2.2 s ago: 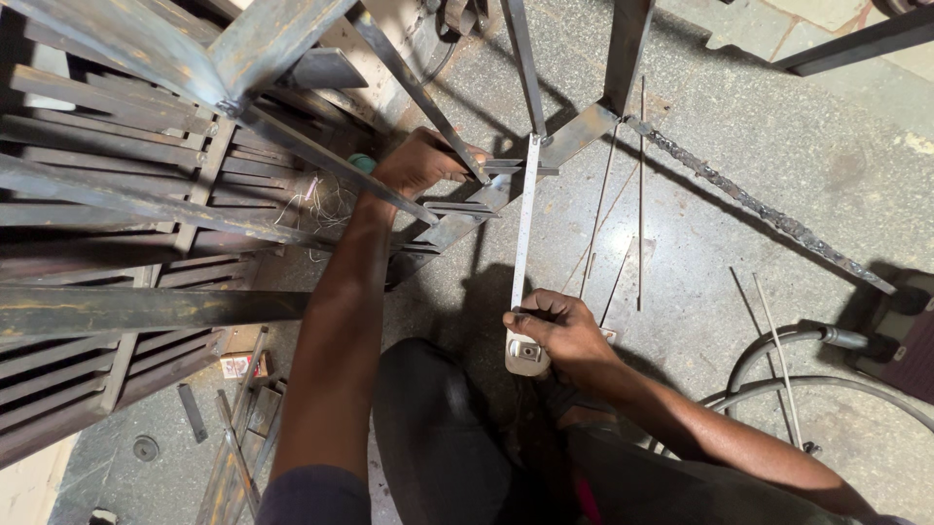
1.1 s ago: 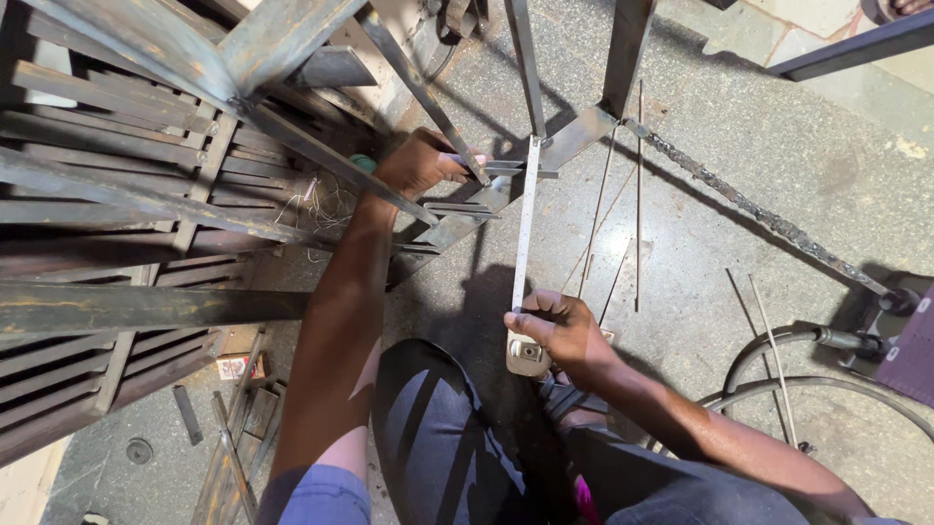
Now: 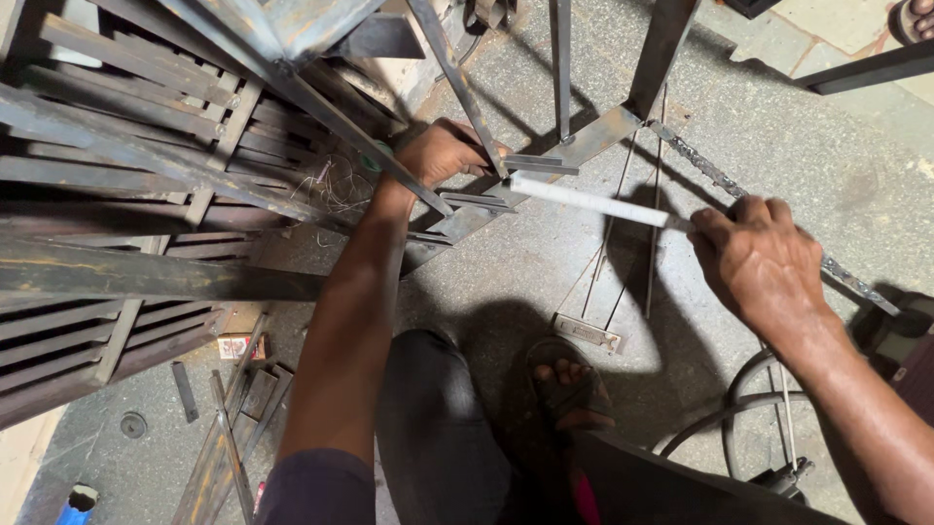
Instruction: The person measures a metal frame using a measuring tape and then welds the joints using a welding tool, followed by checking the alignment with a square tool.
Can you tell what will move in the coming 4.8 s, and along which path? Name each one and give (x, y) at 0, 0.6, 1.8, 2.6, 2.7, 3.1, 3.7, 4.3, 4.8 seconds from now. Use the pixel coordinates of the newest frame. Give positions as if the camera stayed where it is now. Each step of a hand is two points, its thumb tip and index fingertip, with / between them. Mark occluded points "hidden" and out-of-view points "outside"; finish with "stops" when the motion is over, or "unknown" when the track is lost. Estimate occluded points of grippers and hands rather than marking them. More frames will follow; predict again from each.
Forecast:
white and green tape measure: (706, 233) (715, 196) (705, 322) stops
black welding electrode holder with rod: (776, 483) (776, 483) (776, 483) (844, 488) (855, 505) (806, 509) hidden hidden (780, 498)
left hand: (495, 161)/(501, 157) (501, 159)/(507, 155) (488, 148)/(496, 149) (459, 146)/(471, 138) (463, 150)/(474, 137) (489, 141)/(500, 135) (488, 139)/(495, 136) (485, 132)/(494, 126) (493, 129)/(497, 127)
right hand: (712, 234)/(698, 222) (707, 199)/(704, 197) (765, 422)/(806, 438) (759, 427)/(781, 442) (779, 450)/(813, 477) (774, 496)/(769, 481) (861, 437)/(897, 396) (694, 372)/(787, 299) (680, 369)/(759, 282)

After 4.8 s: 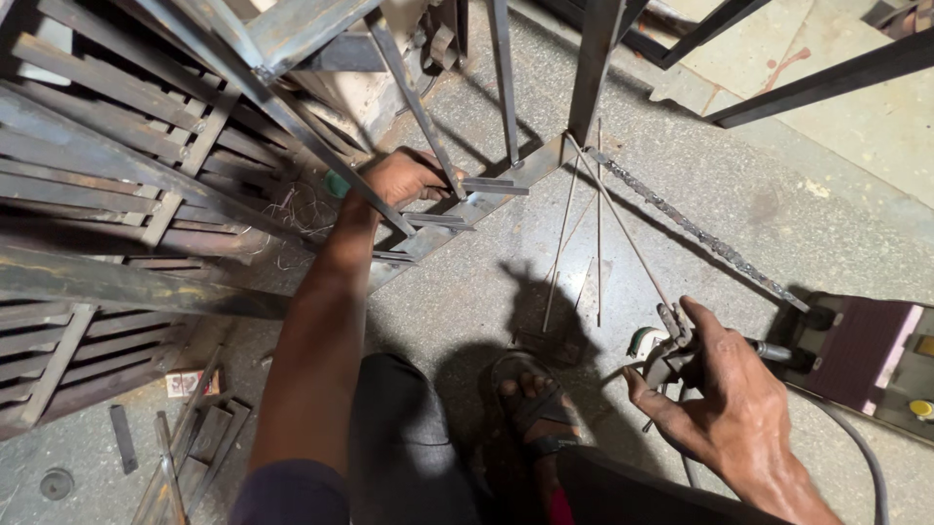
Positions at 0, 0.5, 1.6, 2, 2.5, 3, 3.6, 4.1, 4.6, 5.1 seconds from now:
black welding electrode holder with rod: (677, 357) (676, 354) (683, 367) (726, 431) (690, 444) (689, 450) (679, 429) (672, 442) (740, 430) (723, 439)
left hand: (457, 180)/(460, 179) (456, 179)/(460, 177) (439, 168)/(445, 168) (433, 164)/(440, 160) (436, 164)/(441, 157) (428, 176)/(434, 166) (432, 180)/(437, 172) (454, 185)/(458, 178) stops
right hand: (636, 385)/(691, 301) (636, 390)/(695, 301) (640, 381)/(692, 288) (678, 410)/(735, 320) (667, 420)/(698, 330) (666, 437)/(702, 332) (672, 448)/(700, 332) (677, 439)/(706, 344) (756, 420)/(743, 387) (738, 429)/(765, 420)

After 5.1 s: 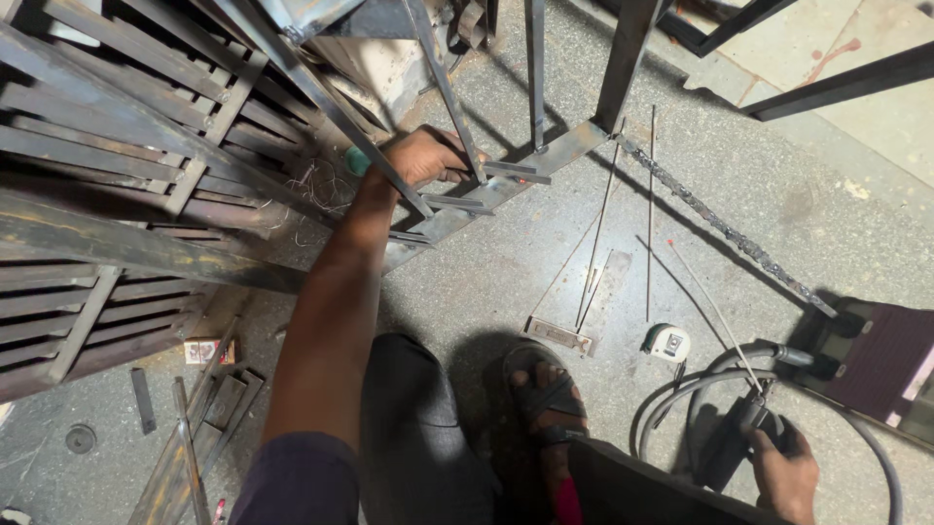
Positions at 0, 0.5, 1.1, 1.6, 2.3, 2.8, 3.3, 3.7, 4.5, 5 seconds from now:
white and green tape measure: (668, 343) (663, 343) (617, 331) (573, 340) (555, 343) (514, 345) (518, 348) (521, 350) (545, 262) (523, 300)
black welding electrode holder with rod: (736, 435) (735, 389) stops
left hand: (480, 164)/(483, 158) (479, 167)/(484, 160) (477, 176)/(484, 169) (473, 176)/(483, 173) (487, 193)/(494, 187) (490, 194)/(491, 191) (490, 195)/(489, 195) (489, 192)/(492, 187) (491, 197)/(490, 196) (473, 190)/(481, 184)
right hand: (749, 427)/(778, 421) (679, 382)/(693, 339) (654, 408)/(617, 359) outside (555, 359)/(546, 334) (506, 341)/(502, 333) (509, 339)/(505, 332) (511, 342)/(506, 330) (552, 257)/(572, 243) (561, 324)/(552, 291)

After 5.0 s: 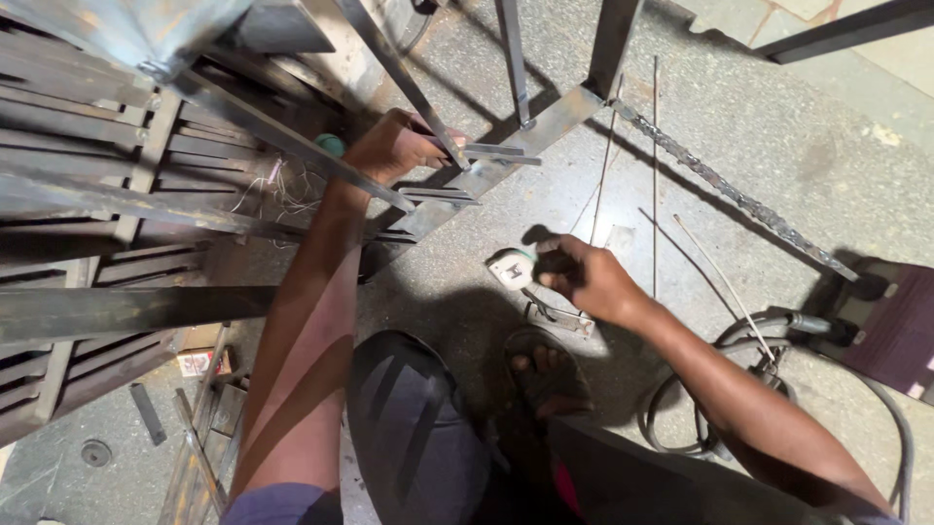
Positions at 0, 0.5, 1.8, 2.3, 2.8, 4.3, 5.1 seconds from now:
white and green tape measure: (512, 267) (479, 270) stops
metal try square: (576, 319) (575, 317) (629, 129) (588, 158) (627, 123) (549, 239) (552, 246)
left hand: (449, 150)/(458, 141) (456, 149)/(458, 146) (455, 160)/(460, 150) (452, 158)/(460, 142) (449, 160)/(455, 145) (454, 151)/(464, 139) (475, 124)/(476, 139)
right hand: (554, 289)/(543, 254) (602, 300)/(585, 285) (650, 152)/(657, 131) (619, 168)/(619, 160) (631, 156)/(629, 155) (559, 236)/(564, 241) (553, 264)/(561, 256)

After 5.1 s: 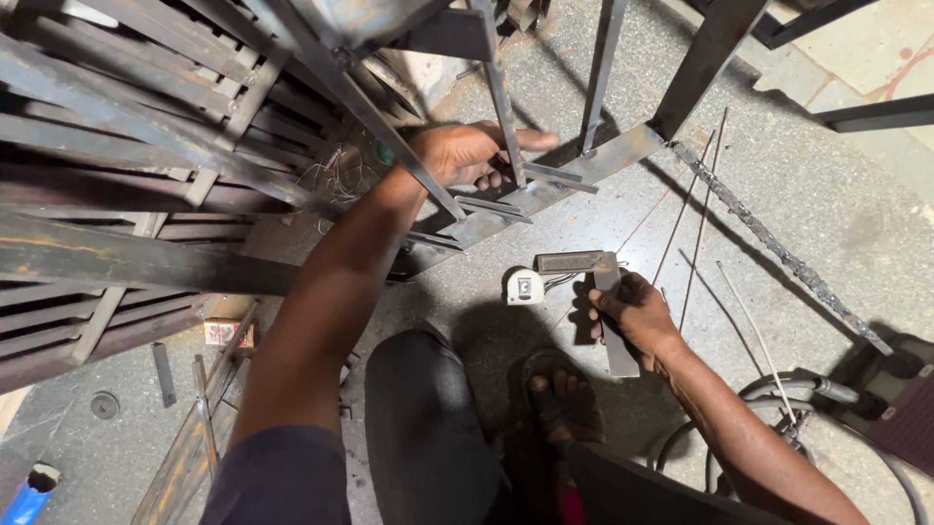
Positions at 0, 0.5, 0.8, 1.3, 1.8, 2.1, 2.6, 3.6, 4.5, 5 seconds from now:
metal try square: (601, 277) (600, 278) (605, 264) (583, 233) (548, 220) (546, 218) (554, 235) (596, 230) (538, 274) (767, 91)
left hand: (544, 148)/(538, 162) (522, 158)/(525, 169) (528, 164)/(522, 176) (400, 67)/(450, 94) (340, 90)/(404, 120) (338, 84)/(397, 111) (342, 97)/(397, 114) (344, 92)/(406, 114) (355, 93)/(408, 118) (354, 84)/(413, 130)
right hand: (591, 295)/(598, 288) (593, 295)/(597, 289) (610, 282)/(597, 280) (589, 232)/(574, 243) (552, 216)/(540, 225) (550, 216)/(538, 224) (553, 215)/(542, 220) (593, 237)/(585, 241) (630, 275)/(598, 250) (739, 169)/(738, 172)

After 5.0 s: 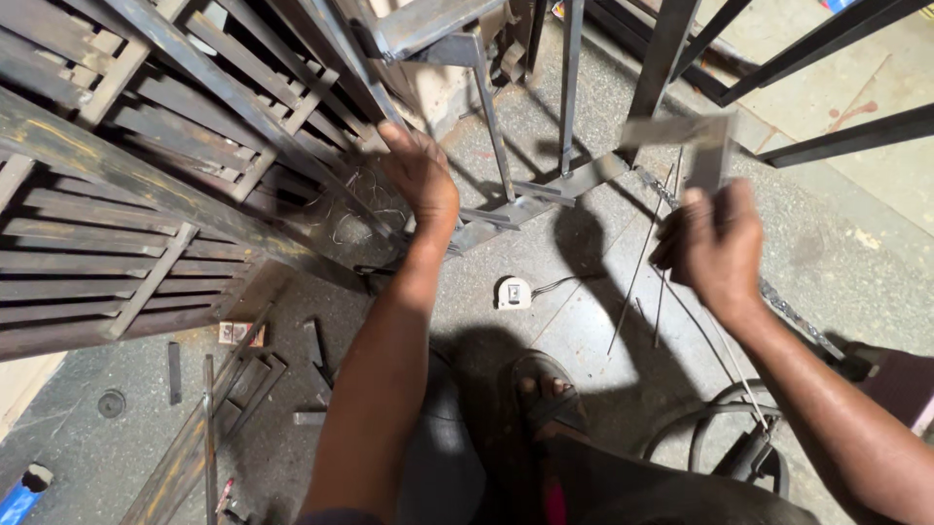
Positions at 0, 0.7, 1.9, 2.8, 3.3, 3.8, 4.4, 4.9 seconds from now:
metal try square: (700, 146) (641, 162) (638, 196) (694, 204) (584, 269) (572, 251) stops
long thin metal bar: (210, 459) (210, 459) (210, 459) (210, 459) (210, 459) (210, 459) outside outside
left hand: (384, 132)/(426, 170) (383, 135)/(419, 168) (372, 140)/(414, 169) (382, 144)/(415, 162) (408, 116)/(439, 135) (315, 384)/(314, 375) (251, 505)/(230, 519) (252, 491)/(247, 496)
right hand: (684, 202)/(685, 207) (657, 185)/(656, 192) (648, 226)/(636, 231) (675, 236)/(670, 243) (591, 314)/(606, 293) (578, 320)/(581, 310) (571, 333)/(573, 320) (563, 348)/(563, 333)

